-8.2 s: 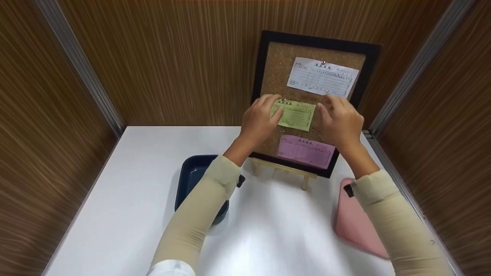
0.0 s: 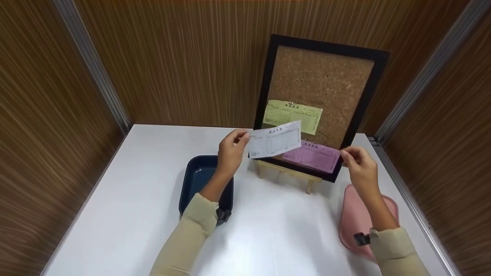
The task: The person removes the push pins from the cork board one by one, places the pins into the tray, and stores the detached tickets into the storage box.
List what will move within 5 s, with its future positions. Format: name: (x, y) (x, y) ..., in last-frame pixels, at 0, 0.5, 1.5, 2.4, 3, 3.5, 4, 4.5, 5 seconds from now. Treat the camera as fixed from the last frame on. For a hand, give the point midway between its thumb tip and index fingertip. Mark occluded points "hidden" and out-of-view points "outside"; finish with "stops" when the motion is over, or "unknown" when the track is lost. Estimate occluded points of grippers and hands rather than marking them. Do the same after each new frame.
white paper ticket: (275, 140) (240, 156) (199, 183) (213, 190) (207, 177) stops
left hand: (253, 132) (219, 152) (187, 181) (202, 192) (207, 183) (221, 168) (240, 148) (258, 133) (267, 115)
right hand: (348, 150) (360, 176) (365, 194) (366, 216) (364, 200) (353, 175) (339, 152) (323, 137) (316, 125)

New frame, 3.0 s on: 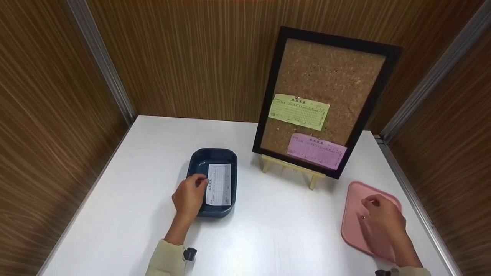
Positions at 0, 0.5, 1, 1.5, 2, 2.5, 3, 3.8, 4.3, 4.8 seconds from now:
left hand: (211, 176) (225, 161) (245, 142) (264, 127) (273, 110) (277, 100) (279, 95) stops
right hand: (368, 198) (358, 172) (345, 149) (329, 133) (323, 121) (312, 106) (306, 100) (302, 97) stops

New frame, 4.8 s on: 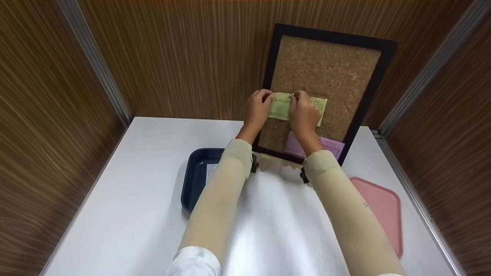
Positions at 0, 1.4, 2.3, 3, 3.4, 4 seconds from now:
small push pin: (292, 95) (292, 95) (291, 96) (291, 97) (291, 99) (298, 106)
right hand: (298, 94) (298, 94) (298, 94) (297, 96) (296, 98) (303, 105)

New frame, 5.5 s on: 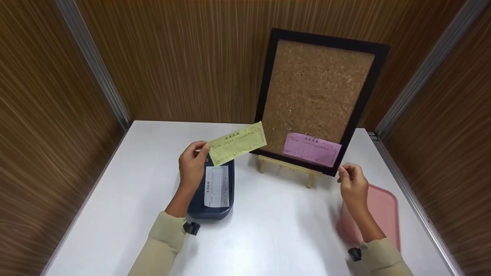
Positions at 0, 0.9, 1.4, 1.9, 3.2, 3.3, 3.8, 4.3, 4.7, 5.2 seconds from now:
yellow-green paper ticket: (237, 143) (205, 169) (203, 178) (210, 185) (213, 188) stops
left hand: (213, 142) (185, 171) (190, 178) (196, 183) (218, 172) (223, 170) (251, 157) (272, 147) (281, 141) (290, 132)
right hand: (346, 166) (369, 189) (367, 199) (370, 207) (365, 185) (363, 182) (347, 165) (333, 154) (324, 146) (320, 138)

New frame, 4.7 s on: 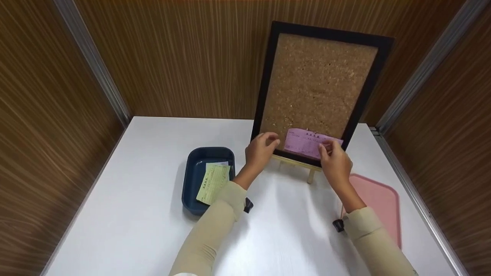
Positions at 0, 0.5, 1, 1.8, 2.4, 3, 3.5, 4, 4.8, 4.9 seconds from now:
pink paper ticket: (311, 145) (311, 145) (311, 145) (306, 143) (307, 144) (309, 145) (311, 144) (301, 139) (264, 150) (260, 151)
small push pin: (308, 130) (308, 130) (308, 130) (308, 130) (311, 134) (313, 138) (318, 142) (327, 154) (353, 183) (355, 187)
left hand: (282, 137) (291, 127) (296, 125) (295, 126) (295, 127) (295, 128) (293, 130) (280, 134) (242, 150) (238, 152)
right hand: (325, 142) (321, 134) (319, 132) (318, 131) (318, 133) (318, 137) (322, 141) (332, 154) (359, 182) (360, 185)

